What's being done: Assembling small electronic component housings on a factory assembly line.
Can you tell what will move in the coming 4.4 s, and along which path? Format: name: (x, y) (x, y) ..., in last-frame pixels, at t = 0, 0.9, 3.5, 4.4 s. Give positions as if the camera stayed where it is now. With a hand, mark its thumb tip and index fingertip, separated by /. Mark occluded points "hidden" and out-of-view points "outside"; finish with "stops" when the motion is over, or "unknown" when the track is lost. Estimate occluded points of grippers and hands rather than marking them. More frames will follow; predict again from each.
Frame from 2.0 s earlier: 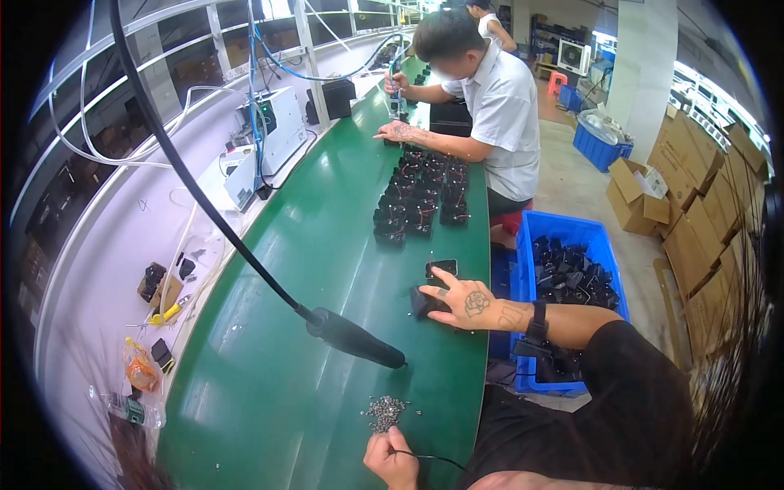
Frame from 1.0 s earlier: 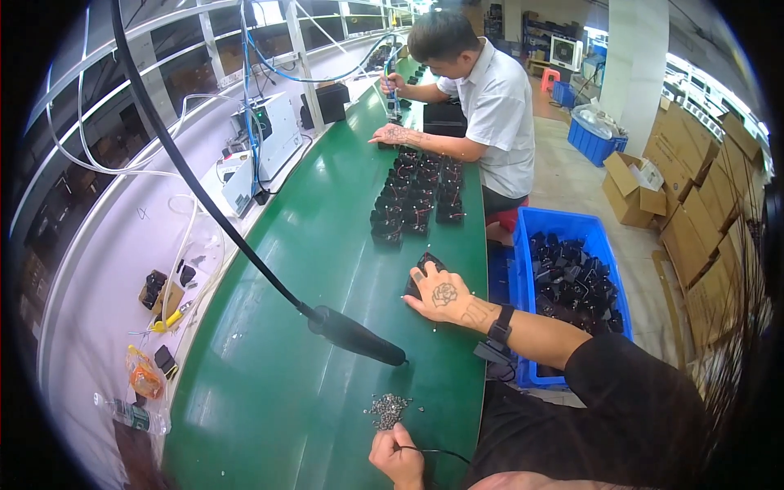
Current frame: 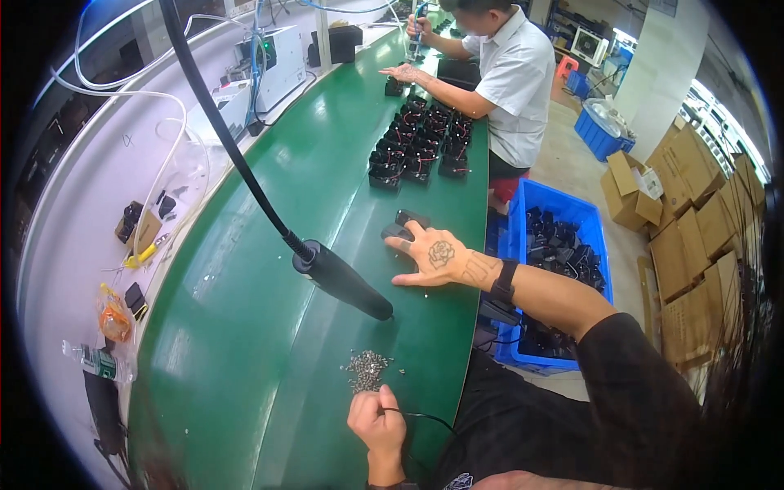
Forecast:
thin black cable with plug: (410, 419) (410, 422) (406, 437) (407, 430)
black plastic housing with red wires: (412, 220) (398, 216) (406, 205) (406, 205)
black plastic housing with red wires: hidden hidden (473, 234) (446, 223)
right hand: (399, 280)/(390, 240) (408, 251)/(396, 220) (488, 233)/(471, 240) (544, 302)/(552, 281)

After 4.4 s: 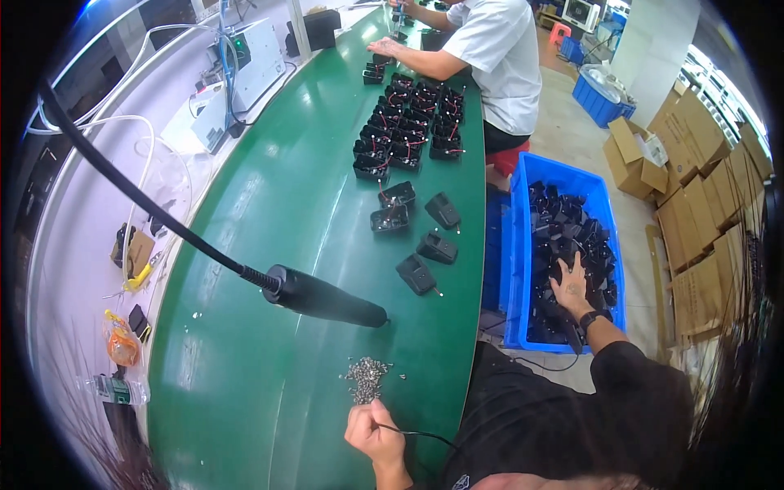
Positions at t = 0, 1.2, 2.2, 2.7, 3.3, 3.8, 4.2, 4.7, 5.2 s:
thin black cable with plug: (414, 432) (411, 444) (410, 448) (408, 449) (412, 447) (410, 447) (412, 446) (410, 437) (397, 468)
black plastic housing with red wires: hidden (546, 283) (454, 190) stops
black plastic housing with red wires: hidden hidden hidden (567, 255) (527, 252) (508, 268) (507, 268) (390, 368) (372, 402)
left hand: (372, 401)/(383, 416) (363, 403)/(373, 422) (365, 404)/(376, 422) (363, 406)/(376, 424) (366, 404)/(378, 422) (363, 404)/(376, 423) (365, 404)/(378, 422) (388, 407)/(367, 409) (373, 418)/(356, 407)
right hand: (554, 282)/(561, 260) (553, 279)/(535, 248) (522, 214)/(526, 190) (561, 263)/(575, 241) (522, 294)/(531, 224) (503, 306)/(508, 242) (500, 310)/(511, 241) (399, 384)/(371, 342) (376, 411)/(344, 386)

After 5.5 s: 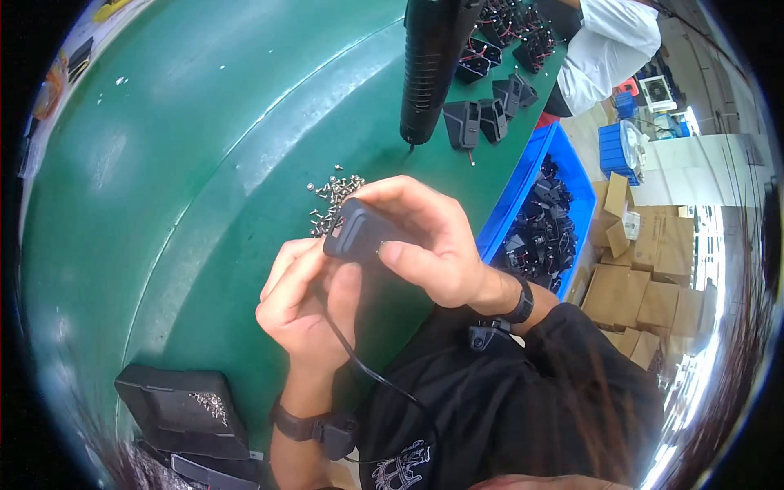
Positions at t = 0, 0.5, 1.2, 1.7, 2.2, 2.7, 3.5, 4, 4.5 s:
thin black cable with plug: (355, 358) (356, 350) (364, 352) (365, 339) stops
black plastic housing with red wires: (483, 51) (483, 51) (483, 51) (483, 51) (483, 51) (483, 51) (483, 51) (483, 51) (466, 50)
black plastic housing with red wires: (523, 89) (523, 89) (523, 89) (523, 89) (523, 89) (523, 89) (523, 89) (511, 105) (505, 105)
black plastic housing with red wires: (371, 236) (369, 236) (378, 240) (382, 243) (533, 68) (493, 62) (495, 52) (500, 63) (500, 63)
left hand: (351, 266)/(335, 234) (350, 261)/(335, 230) (366, 263)/(348, 233) (365, 265)/(353, 245) (340, 261)/(338, 251) (343, 261)/(342, 255) stops
right hand: (381, 252)/(352, 201) (379, 251)/(354, 204) (396, 242)/(354, 202) (394, 244)/(368, 203) (522, 69)/(534, 57) (499, 67)/(497, 41) (500, 63)/(505, 36) (510, 125)/(515, 103) (461, 58)/(469, 57)

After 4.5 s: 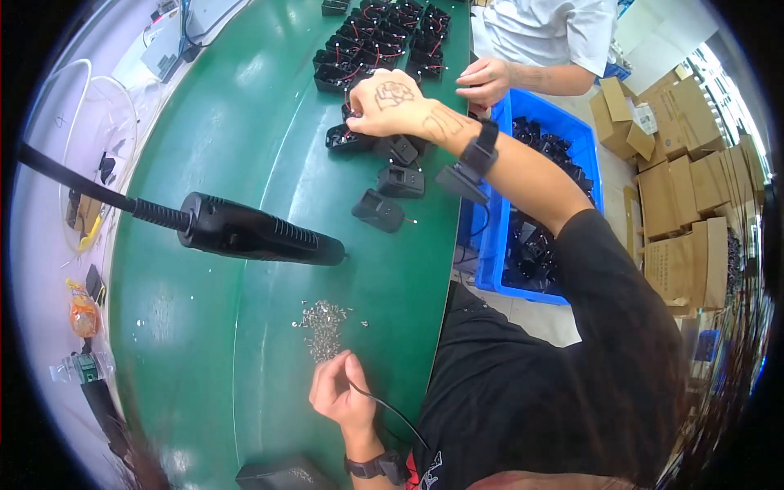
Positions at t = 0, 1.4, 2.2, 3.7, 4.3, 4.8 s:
thin black cable with plug: (386, 405) (390, 397) hidden (389, 395) (386, 390) (386, 388)
black plastic housing with red wires: (349, 138) (349, 138) (366, 119) (447, 122) (439, 131) (445, 127)
right hand: (353, 122)/(364, 111) (364, 116)/(363, 105) (366, 114)/(362, 106) (460, 117)/(463, 103) (456, 133)/(452, 123) (527, 176)/(543, 160)

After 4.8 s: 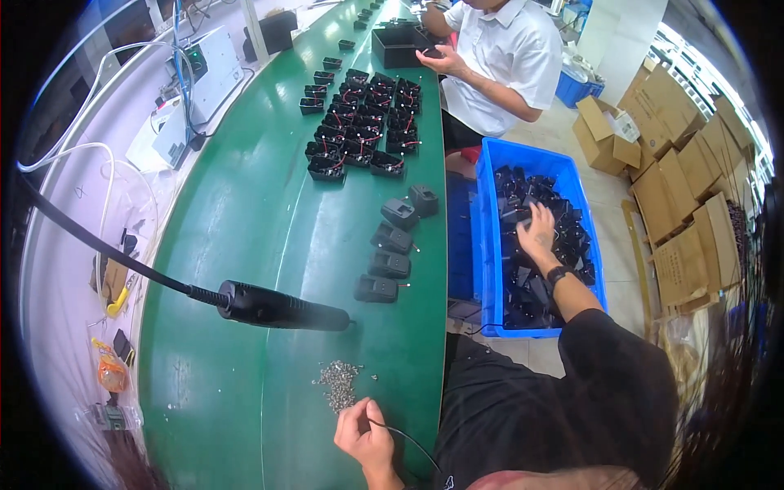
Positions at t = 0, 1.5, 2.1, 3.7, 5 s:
thin black cable with plug: (402, 432) (400, 431) (396, 451) (398, 443) (432, 427)
left hand: (369, 403)/(367, 401) (372, 403)/(370, 402) (366, 408)/(365, 405) (352, 412)/(335, 402) (418, 421)/(357, 385)
right hand: (515, 224)/(528, 204) (545, 243)/(553, 217) (505, 242)/(507, 242) (516, 271)/(513, 253) (407, 356)/(375, 345)

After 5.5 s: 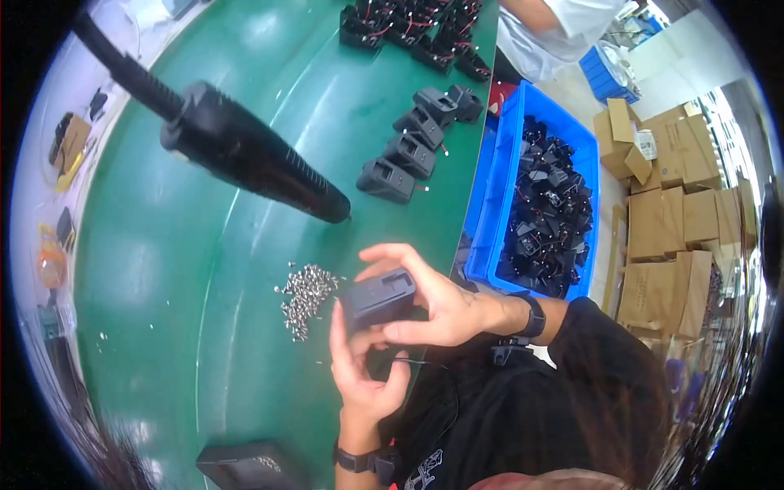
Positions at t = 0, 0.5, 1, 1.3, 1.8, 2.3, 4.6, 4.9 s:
black hanging electric screwdriver: (255, 156) (255, 156) (255, 156) (260, 206) (224, 218) (224, 218) hidden hidden
thin black cable with plug: (416, 361) (411, 347) (406, 337) (396, 346) (419, 385) (454, 353) hidden hidden
black plastic housing with red wires: (377, 300) (412, 61) (406, 70) stops
small black plastic part: (416, 152) (416, 152) (416, 152) (416, 152) (416, 152) (416, 152) (351, 175) (384, 146)
left hand: (396, 358)/(333, 304) (395, 342)/(367, 299) (385, 330)/(371, 299) (382, 334)/(367, 305) (401, 341)/(400, 317) (422, 307)/(429, 275) (420, 176)/(421, 161) (447, 207)/(444, 180)
right hand: (391, 330)/(368, 251) (408, 82)/(411, 59) (365, 86)/(371, 63) (329, 229)/(306, 186) (433, 274)/(439, 262) (379, 209)/(379, 205) (325, 209)/(333, 203) (365, 155)/(372, 152)

